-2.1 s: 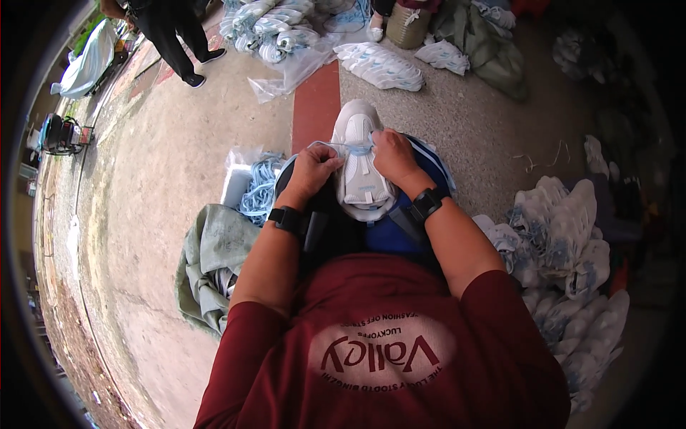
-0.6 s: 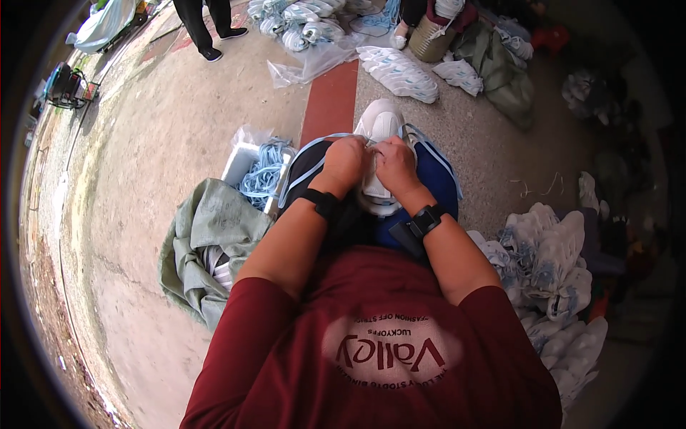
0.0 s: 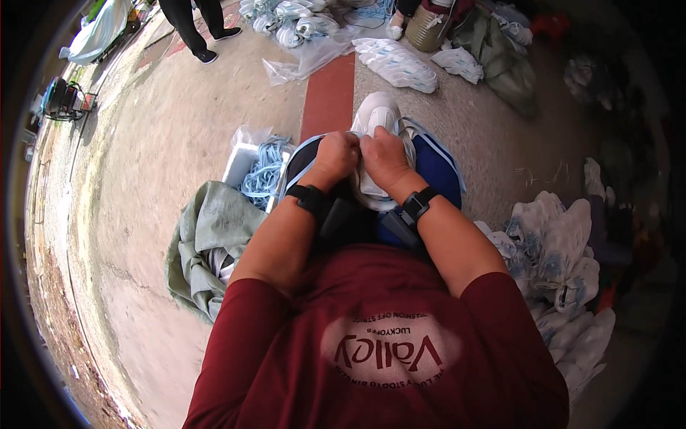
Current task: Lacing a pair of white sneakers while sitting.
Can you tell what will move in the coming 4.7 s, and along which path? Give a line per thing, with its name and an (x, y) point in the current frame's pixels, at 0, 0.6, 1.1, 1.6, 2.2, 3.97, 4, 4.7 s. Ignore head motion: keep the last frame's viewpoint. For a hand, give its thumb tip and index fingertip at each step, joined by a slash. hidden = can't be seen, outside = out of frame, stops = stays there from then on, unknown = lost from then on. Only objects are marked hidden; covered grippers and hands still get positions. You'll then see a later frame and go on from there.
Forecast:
light blue shoelace: (362, 138) (394, 130) (390, 140) (365, 145) (376, 143) stops
left hand: (356, 149)/(359, 145) (381, 146)/(378, 144) (390, 154)/(388, 151) (220, 207)/(219, 206) (334, 160)/(333, 153) (354, 125)/(352, 139) (353, 124)/(350, 139) (346, 126)/(345, 141)
right hand: (369, 149)/(370, 148) (399, 155)/(401, 149) (394, 152)/(394, 150) (397, 150)/(401, 150) (385, 172)/(390, 169) (396, 143)/(394, 143) (396, 146)/(395, 143) (387, 136)/(396, 142)

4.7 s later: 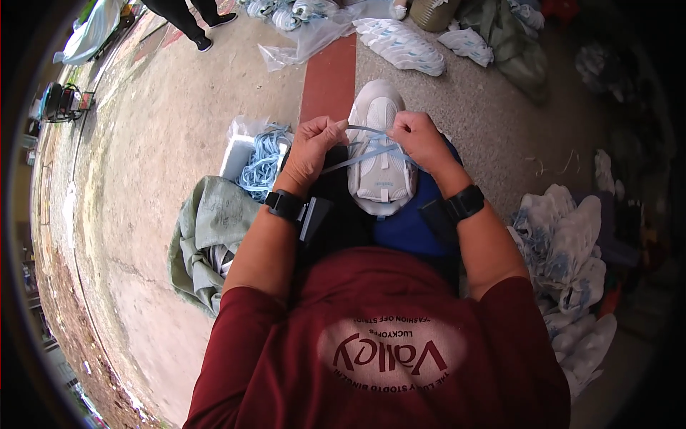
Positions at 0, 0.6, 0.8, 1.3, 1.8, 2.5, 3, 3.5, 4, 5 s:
light blue shoelace: (376, 144) (376, 145) (378, 145) (379, 145) (380, 145) (394, 148) (395, 138) (392, 143) (394, 149) (382, 146)
left hand: (342, 122)/(342, 137) (346, 143)/(340, 149) (342, 142)/(346, 142) (338, 136)/(342, 135) (345, 148)/(346, 150) (373, 159)/(358, 142) (366, 136)/(368, 130) (372, 147)/(369, 141) (370, 145)/(369, 138) (355, 139)/(354, 138)
right hand: (388, 131)/(398, 138) (401, 146)/(398, 142) (410, 149)/(404, 141) (408, 134)/(408, 141) (409, 148)/(416, 154) (516, 186)/(523, 182) (494, 187)/(495, 179) (395, 180)/(408, 149) (399, 185)/(410, 152) (407, 176)/(419, 168)

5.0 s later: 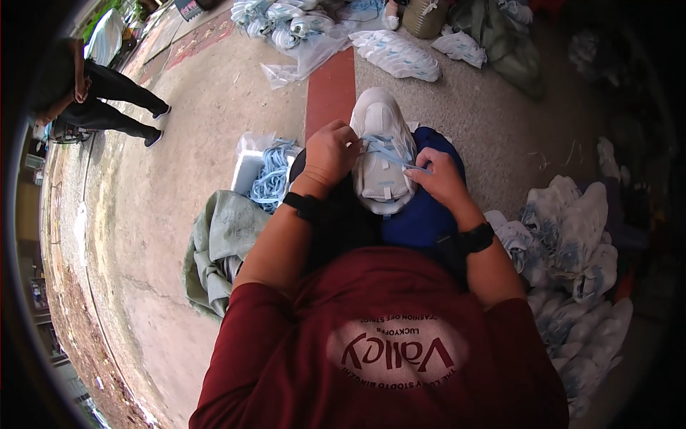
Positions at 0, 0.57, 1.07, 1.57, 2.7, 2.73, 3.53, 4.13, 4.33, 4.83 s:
left hand: (356, 144)/(355, 143) (348, 136)/(343, 133) (355, 147)/(353, 136) (365, 150)/(360, 144) (347, 183)/(343, 180) (347, 183)/(343, 179) (371, 163)/(369, 148) (355, 150)/(348, 147) (324, 161)/(322, 159) (226, 238)/(226, 238)
right hand: (409, 176)/(419, 167) (412, 172)/(419, 174) (410, 175)/(416, 177) (472, 168)/(472, 167) (395, 138)/(392, 139) (395, 137)/(392, 139) (414, 149)/(413, 138) (420, 153)/(421, 158) (457, 158)/(457, 158) (557, 210)/(556, 212)

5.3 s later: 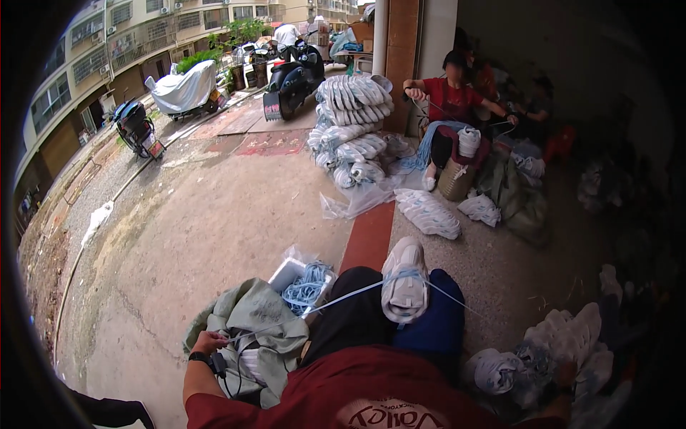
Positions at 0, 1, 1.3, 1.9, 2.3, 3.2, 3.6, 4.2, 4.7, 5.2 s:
left hand: (230, 343)/(228, 343) (285, 314)/(284, 320) (382, 289)/(379, 291) (386, 280)/(382, 282) (400, 284)/(398, 282) (380, 277)/(378, 282) (395, 270)/(392, 275) (388, 274)/(387, 273) (389, 280)/(385, 279) (395, 283)/(390, 283)
right hand: (565, 366)/(566, 367) (435, 307)/(438, 306) (424, 278)/(430, 280) (417, 278)/(422, 281) (417, 285)/(419, 285) (403, 281)/(402, 277) (406, 282)/(404, 276) (403, 284)/(401, 277) (401, 284)/(396, 280) (397, 281)/(399, 280)

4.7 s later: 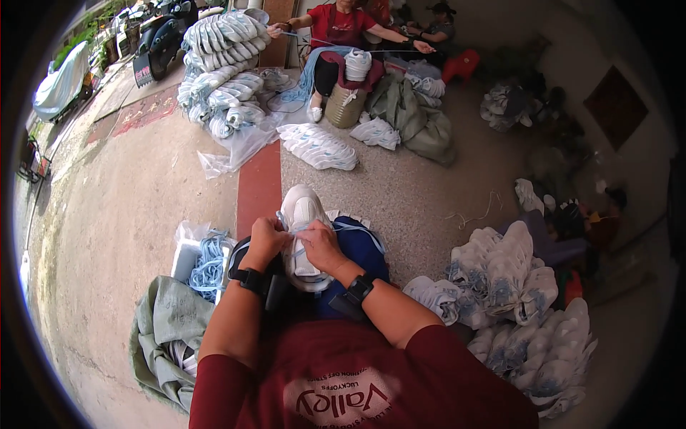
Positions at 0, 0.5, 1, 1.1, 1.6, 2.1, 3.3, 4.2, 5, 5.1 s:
light blue shoelace: (298, 230) (299, 228) (296, 231) (308, 234) (316, 226) (334, 240) (309, 229) (309, 229) (314, 232) (312, 236)
left hand: (290, 236)/(285, 237) (298, 238)/(292, 239) (294, 240)/(291, 238) (295, 243)/(290, 241) (291, 230)/(288, 234) (311, 234)/(308, 233) (291, 221)/(291, 228) (234, 244)/(232, 242) (171, 253)/(171, 252) (161, 235)/(161, 234)
right hand: (305, 238)/(298, 234) (300, 235)/(302, 233) (309, 235)/(308, 233) (330, 227)/(330, 226) (398, 196)/(396, 203) (396, 230)/(395, 239) (330, 224)/(329, 227) (404, 231)/(406, 226) (445, 223)/(455, 223) (451, 211)/(462, 209)

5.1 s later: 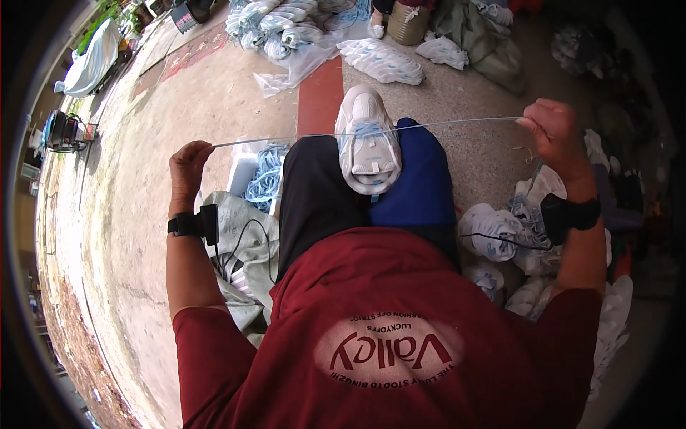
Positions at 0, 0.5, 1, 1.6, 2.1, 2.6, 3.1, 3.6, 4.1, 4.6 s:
left hand: (209, 149)/(209, 147) (196, 216)/(195, 215) (188, 255)/(185, 258) (346, 151)/(343, 155) (347, 147)/(342, 152) (351, 145)/(349, 150) (379, 145)/(377, 143) (377, 147)/(372, 146) (394, 150)/(389, 148) (345, 142)/(343, 152)
right hand: (520, 118)/(533, 120) (559, 166)/(560, 168) (565, 204)/(568, 206) (396, 133)/(404, 138) (393, 134)/(396, 135) (387, 135)/(390, 137) (385, 144)/(384, 142) (387, 143)/(386, 140) (393, 142)/(391, 140) (369, 138)/(370, 136)

